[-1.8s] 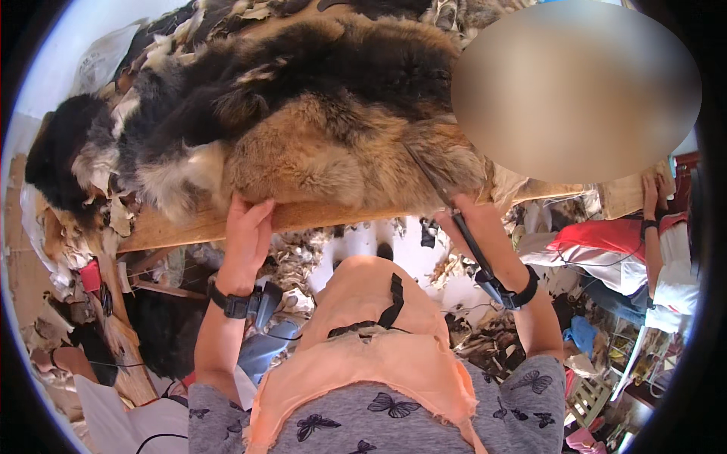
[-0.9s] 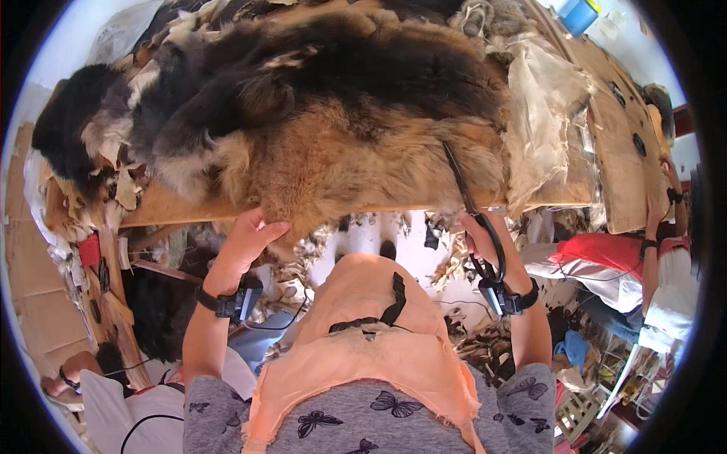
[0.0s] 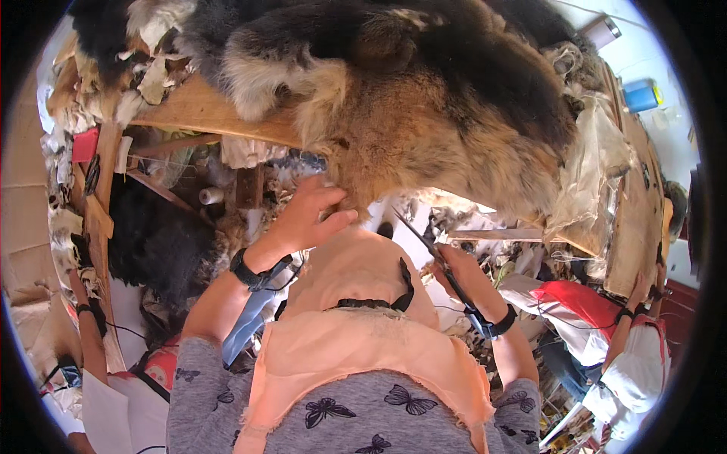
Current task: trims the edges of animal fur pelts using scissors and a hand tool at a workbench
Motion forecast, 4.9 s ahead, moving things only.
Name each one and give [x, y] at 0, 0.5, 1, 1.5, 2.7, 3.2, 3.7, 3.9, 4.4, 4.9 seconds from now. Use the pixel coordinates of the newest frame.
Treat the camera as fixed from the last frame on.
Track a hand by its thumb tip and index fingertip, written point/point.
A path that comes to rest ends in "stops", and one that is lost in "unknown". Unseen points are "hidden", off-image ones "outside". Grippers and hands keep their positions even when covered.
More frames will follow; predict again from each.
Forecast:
large black-handled scissors: [435, 252] [406, 242] [399, 238] [398, 231] [415, 202] [418, 197] [423, 210] [430, 187] [410, 209] [401, 216]
black and tan fur pelt: [403, 91] [402, 90] [406, 91] [394, 94] [398, 63] [401, 55] [390, 66] [388, 59] [384, 82] [393, 88]
left hand: [348, 216]/[340, 204] [346, 208]/[343, 204] [343, 216]/[336, 217] [305, 234]/[301, 231] [298, 115]/[304, 105] [321, 112]/[330, 102] [328, 121]/[336, 100] [307, 93]/[311, 81] [257, 144]/[274, 131] [322, 171]/[304, 178]
right hand: [434, 269]/[437, 250] [397, 259]/[400, 234] [388, 254]/[395, 239] [389, 242]/[398, 237] [414, 212]/[418, 227] [417, 193]/[422, 200] [428, 204]/[409, 226] [439, 184]/[414, 201] [408, 219]/[402, 218] [395, 229]/[393, 219]

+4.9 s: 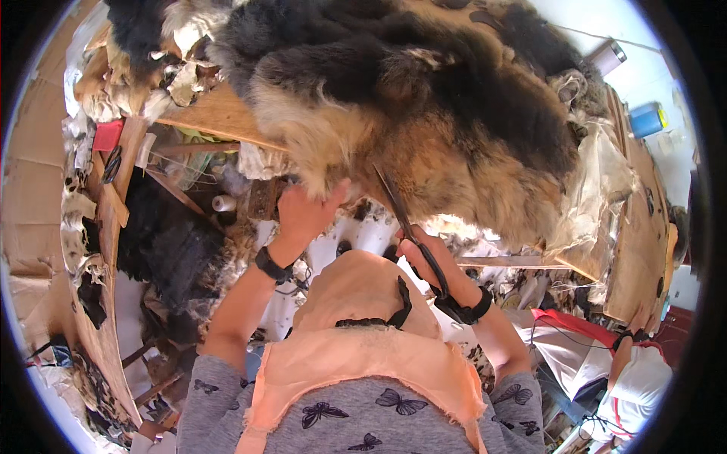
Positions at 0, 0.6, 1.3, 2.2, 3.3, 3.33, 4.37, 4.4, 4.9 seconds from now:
large black-handled scissors: [409, 233] [394, 233] [376, 209] [373, 209] [368, 182] [370, 183] [353, 272] [348, 273] [291, 262]
black and tan fur pelt: [409, 113] [409, 112] [418, 115] [394, 114] [381, 103] [380, 104] [368, 127] stops
left hand: [339, 186]/[322, 191] [301, 136]/[312, 131] [320, 182]/[313, 158] [288, 219]/[286, 187] [259, 222]/[263, 179] [256, 221]/[260, 178] [222, 202]/[253, 182] [223, 202]/[254, 182] [233, 209]/[266, 195]
right hand: [403, 244]/[402, 235] [388, 249]/[386, 231] [371, 210]/[366, 214] [360, 210]/[367, 215] [367, 183]/[370, 203] [369, 183]/[372, 203] [355, 286]/[356, 274] [345, 292]/[349, 280] [281, 271]/[285, 261]

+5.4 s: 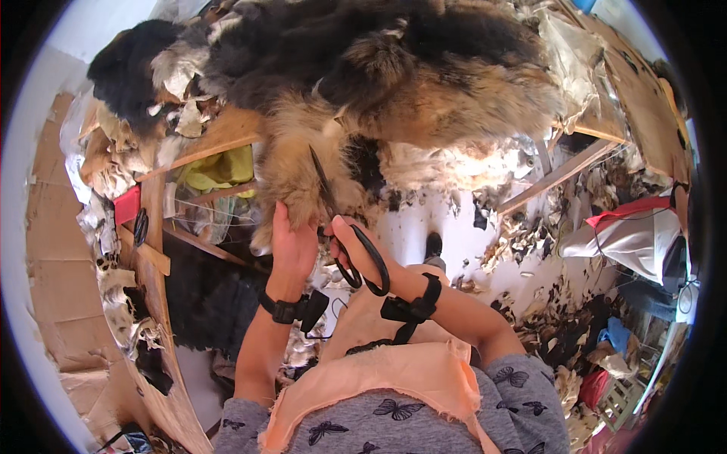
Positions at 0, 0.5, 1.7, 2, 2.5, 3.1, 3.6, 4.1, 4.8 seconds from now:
large black-handled scissors: [337, 219] [338, 205] [413, 188] [444, 188] [443, 133] [469, 123] [394, 127] [399, 160] [375, 140]
black and tan fur pelt: [375, 70] [372, 73] [377, 73] [385, 74] [379, 74] [361, 61] [361, 58] [360, 52] [366, 49]
left hand: [277, 202]/[298, 186] [286, 207]/[311, 191] [302, 167]/[300, 160] [338, 153]/[331, 148] [317, 129]/[297, 116] [316, 113]/[310, 99] [315, 103]/[312, 85] [307, 101]/[307, 82] [304, 98]/[304, 77]
right hand: [338, 220]/[330, 238] [337, 203]/[326, 224] [403, 192]/[410, 201] [434, 195]/[440, 185] [463, 136]/[453, 120] [469, 135]/[473, 116] [381, 121]/[400, 127] [386, 174]/[396, 163] [376, 133]/[366, 163]

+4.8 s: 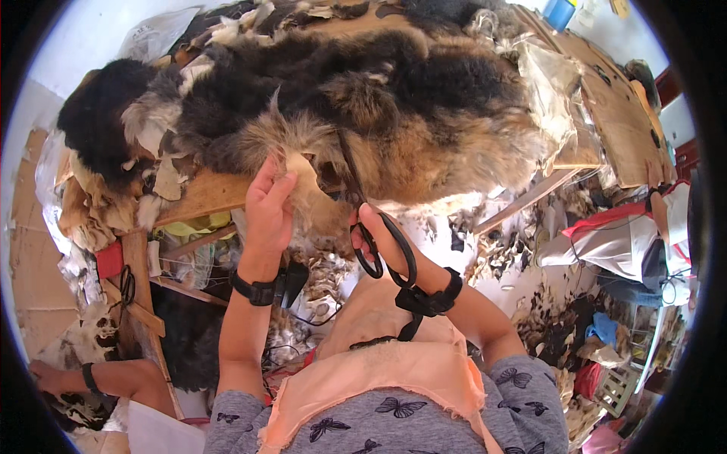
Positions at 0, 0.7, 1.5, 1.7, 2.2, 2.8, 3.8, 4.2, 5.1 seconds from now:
large black-handled scissors: [363, 209] [376, 199] [382, 174] [380, 172] [376, 175] [361, 178] [347, 178] [353, 174] [343, 165]
black and tan fur pelt: [352, 113] [355, 116] [354, 122] [354, 121] [356, 124] [353, 125] [333, 114] [331, 108] [340, 102]
left hand: [290, 172]/[288, 145] [311, 140]/[277, 134] [299, 168]/[271, 149] [292, 170]/[268, 152] [285, 168]/[272, 153] [272, 182]/[266, 162] [285, 220]/[283, 196] [282, 194]/[294, 178] [198, 287]/[194, 282]
right hand: [365, 205]/[354, 230] [374, 204]/[379, 228] [373, 177]/[390, 189] [373, 181]/[391, 187] [373, 188]/[381, 183] [355, 188]/[375, 189] [342, 186]/[348, 191] [339, 178]/[356, 186] [346, 176]/[360, 175]

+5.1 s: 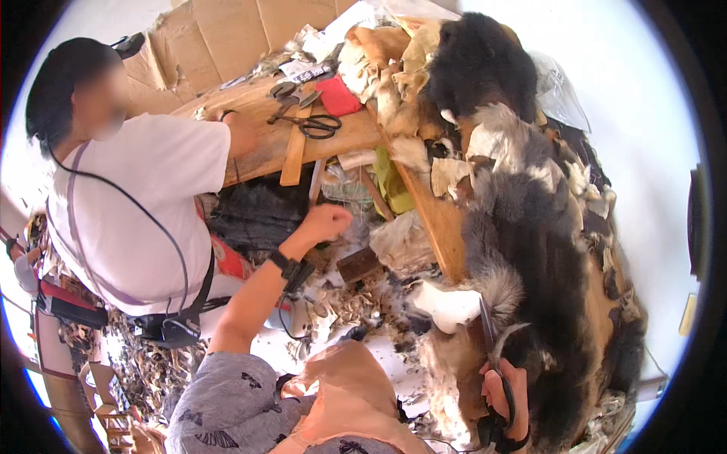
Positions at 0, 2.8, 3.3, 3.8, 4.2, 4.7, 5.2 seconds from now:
large black-handled scissors: [495, 363] [512, 331] [499, 350] outside outside [475, 451] [507, 449]
black and tan fur pelt: [540, 306] [540, 306] [540, 306] [540, 306] [509, 350] [509, 357] [512, 358]
flat red pouch: [337, 95] [425, 35] stops
left hand: [347, 222]/[349, 214] [424, 40]/[423, 37] [471, 100]/[480, 99] [514, 325]/[522, 327] [438, 406]/[441, 399] [453, 374]/[455, 368] [456, 378]/[457, 374]
right hand: [489, 371]/[487, 375] [509, 339]/[506, 332] [497, 351]/[475, 369] outside outside outside/[487, 452] outside/[509, 453]

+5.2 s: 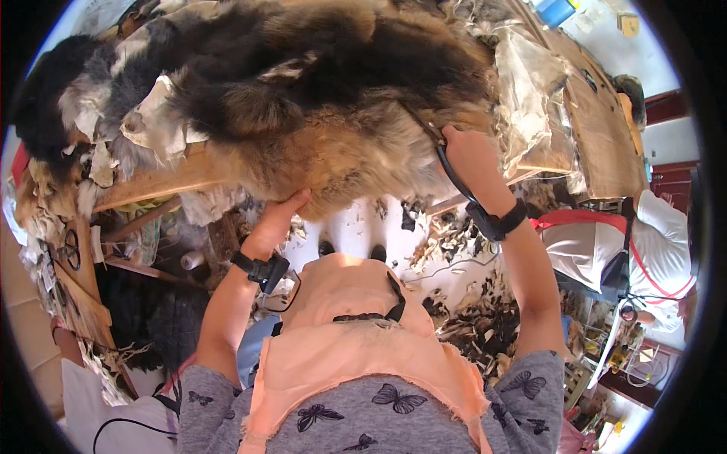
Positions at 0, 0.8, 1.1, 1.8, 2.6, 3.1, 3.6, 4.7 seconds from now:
large black-handled scissors: [441, 143] [483, 195] [466, 235] [437, 232] [430, 200] [405, 205] [383, 227] [388, 243]
black and tan fur pelt: [335, 108] [327, 104] [322, 98] [334, 98] [336, 96] [336, 98] [316, 103] [322, 121]
left hand: [306, 191]/[308, 185] [315, 212]/[317, 201] [372, 191]/[368, 178] [356, 191]/[356, 188] [368, 197]/[366, 185] [359, 216]/[357, 206] [348, 242]/[352, 230] [346, 263]/[351, 255]
right hand: [450, 141]/[451, 142] [479, 205]/[482, 198] [465, 242]/[464, 231] [430, 246]/[431, 232] [418, 215]/[434, 200] [396, 218]/[409, 201] [373, 239]/[386, 226] [380, 249]/[387, 243]

